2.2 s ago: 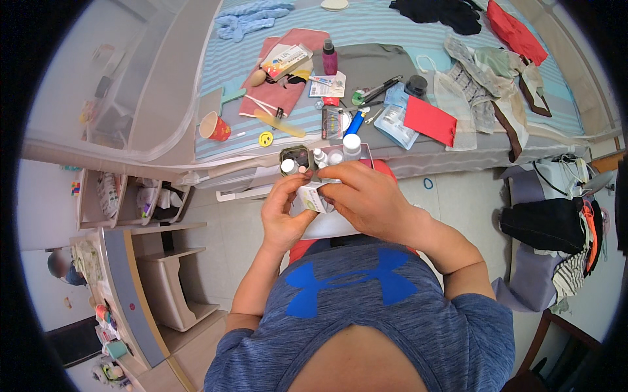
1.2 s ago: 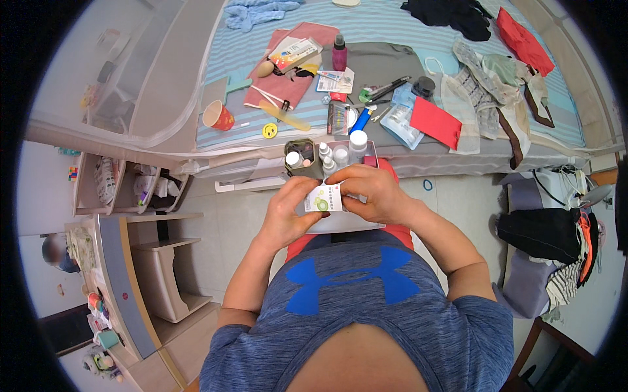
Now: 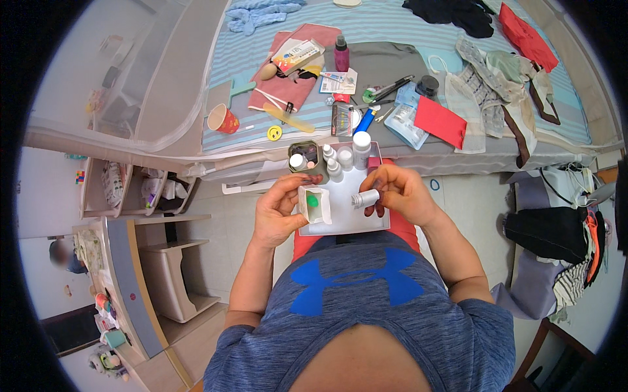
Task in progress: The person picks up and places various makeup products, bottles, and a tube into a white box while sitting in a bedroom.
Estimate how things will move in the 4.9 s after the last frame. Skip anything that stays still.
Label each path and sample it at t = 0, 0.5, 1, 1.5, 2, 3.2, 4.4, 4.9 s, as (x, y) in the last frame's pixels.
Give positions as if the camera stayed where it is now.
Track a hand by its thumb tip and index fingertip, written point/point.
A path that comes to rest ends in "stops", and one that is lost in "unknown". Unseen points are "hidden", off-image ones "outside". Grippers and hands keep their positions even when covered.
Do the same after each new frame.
small white carton with green logo: (314, 204) (317, 190) (336, 208) (327, 205) (319, 201) (298, 174) (317, 179) (325, 186)
small white tube: (365, 198) (358, 191) (357, 189) (355, 188) (354, 187) hidden (377, 175) (350, 191)
small clear bottle with green cap: (312, 201) (331, 199) (350, 198) (349, 193) (344, 192) (337, 179) (359, 159) (335, 177)
left hand: (316, 217)/(305, 181) (315, 211)/(306, 183) (327, 226)/(328, 193) (323, 222)/(320, 192) (314, 219)/(310, 192) (330, 189)/(316, 169) (331, 193)/(304, 169) (336, 199)/(312, 175)
right hand: (378, 198)/(373, 191) (370, 192)/(368, 182) (343, 201)/(330, 196) (348, 200)/(332, 188) (348, 197)/(337, 182) (356, 191)/(341, 180) (373, 159)/(363, 144) (351, 182)/(344, 166)

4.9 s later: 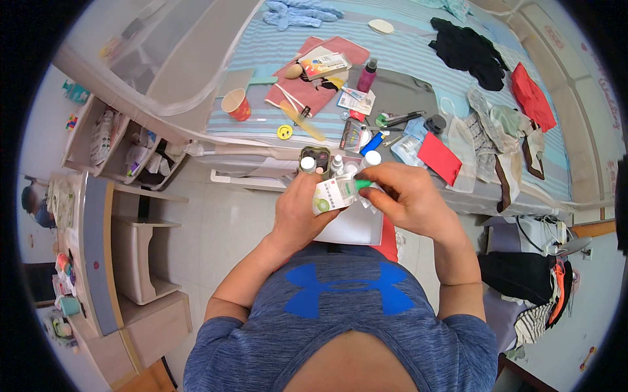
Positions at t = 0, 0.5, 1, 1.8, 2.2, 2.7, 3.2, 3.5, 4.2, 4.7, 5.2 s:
small white carton with green logo: (335, 193) (337, 191) (330, 200) (334, 204) (348, 210) (351, 190) (347, 190) (350, 193) (353, 186) stops
small white tube: (367, 201) (365, 178) (351, 189) hidden hidden hidden hidden hidden hidden hidden hidden
red envelope: (440, 159) (440, 159) (440, 159) (440, 159) (440, 159) (440, 159) (440, 159) (440, 159) (440, 159) (446, 159) (453, 161)
left hand: (342, 207)/(326, 180) (343, 208)/(325, 178) (340, 209)/(324, 185) (346, 218)/(330, 190) (344, 225)/(337, 196) (302, 208)/(296, 188) (303, 211)/(297, 190) (302, 211)/(296, 191) (301, 211)/(295, 191) stops
right hand: (370, 193)/(367, 178) (373, 186)/(366, 168) (359, 195)/(364, 188) (349, 196)/(359, 175) (356, 219)/(357, 193) (363, 197)/(364, 181) (354, 197)/(352, 183) (361, 190)/(362, 185) (369, 190)/(372, 181) (413, 178)/(431, 153) (433, 179)/(441, 155)

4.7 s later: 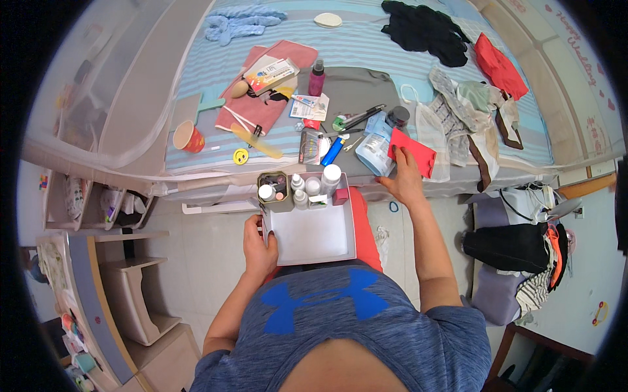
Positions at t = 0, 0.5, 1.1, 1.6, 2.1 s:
small black jar: (397, 117) (397, 117) (395, 114) (411, 115) (411, 115)
right hand: (382, 177)/(397, 147) (405, 173)/(409, 146) (394, 117)/(407, 107) (376, 127)/(385, 115) (373, 124)/(379, 113)

